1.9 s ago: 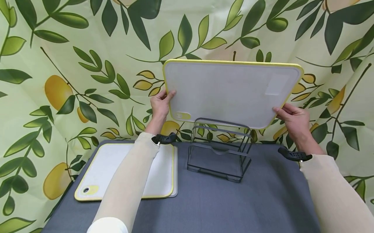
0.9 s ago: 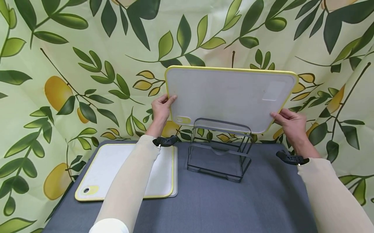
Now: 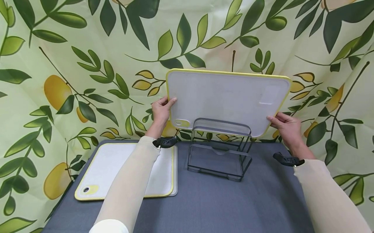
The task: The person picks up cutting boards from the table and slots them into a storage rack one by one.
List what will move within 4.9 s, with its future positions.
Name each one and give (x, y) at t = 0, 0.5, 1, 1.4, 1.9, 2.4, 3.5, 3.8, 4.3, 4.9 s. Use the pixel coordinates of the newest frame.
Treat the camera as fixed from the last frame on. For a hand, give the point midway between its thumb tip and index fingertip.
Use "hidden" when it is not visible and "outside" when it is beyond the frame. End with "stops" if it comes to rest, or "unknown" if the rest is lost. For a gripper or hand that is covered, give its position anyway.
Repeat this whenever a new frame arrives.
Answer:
large white cutting board with yellow rim: (225, 104) (225, 107) (224, 110) (223, 112) (222, 115) (221, 119) stops
left hand: (176, 96) (176, 99) (177, 103) (176, 104) (176, 108) (177, 111) (177, 115) (177, 115) (176, 116) (158, 134)
right hand: (271, 114) (271, 117) (269, 120) (268, 122) (267, 124) (265, 126) (263, 130) (262, 130) (264, 130) (271, 123)

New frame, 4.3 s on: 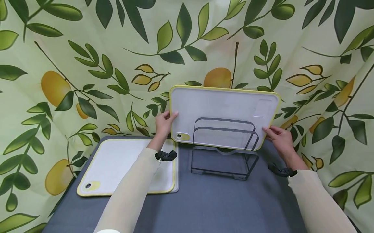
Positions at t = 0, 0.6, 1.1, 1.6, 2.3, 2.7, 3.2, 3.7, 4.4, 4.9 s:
left hand: (177, 112) (158, 130) (134, 149) (103, 159) (88, 170) (90, 172) (89, 171) (86, 172) (83, 176) (82, 177)
right hand: (268, 127) (275, 119) (241, 128) (209, 144) (178, 160) (171, 164) (172, 167) (170, 169) stops

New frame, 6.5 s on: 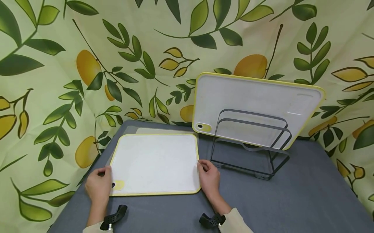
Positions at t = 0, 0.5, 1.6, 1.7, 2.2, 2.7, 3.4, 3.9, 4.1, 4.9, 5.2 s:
left hand: (106, 170) (104, 167) (110, 164) (110, 164) (110, 164) (109, 162) (111, 155) (113, 158) stops
right hand: (200, 163) (200, 159) (198, 155) stops

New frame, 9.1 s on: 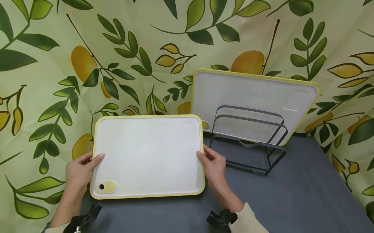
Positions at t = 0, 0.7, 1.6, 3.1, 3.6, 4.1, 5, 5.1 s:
smaller white cutting board with yellow rim: (148, 155) (157, 144) (180, 125) (220, 96) (234, 87) (246, 81) (258, 73) (260, 72)
left hand: (101, 154) (105, 146) (125, 129) (163, 98) (174, 88) (183, 82) (192, 75) (194, 74)
right hand: (202, 149) (215, 139) (246, 122) (284, 101) (300, 92) (313, 87) (329, 80) (331, 80)

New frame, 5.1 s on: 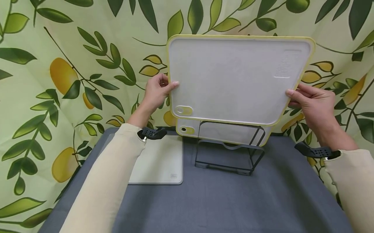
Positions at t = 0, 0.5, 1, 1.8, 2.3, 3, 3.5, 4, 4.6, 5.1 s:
smaller white cutting board with yellow rim: (236, 80) (239, 82) (236, 89) (234, 97) (233, 102) (230, 111) (229, 115) (229, 119) (228, 121) (229, 122)
left hand: (176, 83) (181, 83) (182, 90) (182, 97) (183, 102) (184, 110) (184, 113) (185, 116) (186, 120) (186, 121)
right hand: (295, 86) (297, 87) (290, 95) (286, 102) (282, 108) (276, 116) (274, 119) (274, 123) (272, 126) (272, 128)

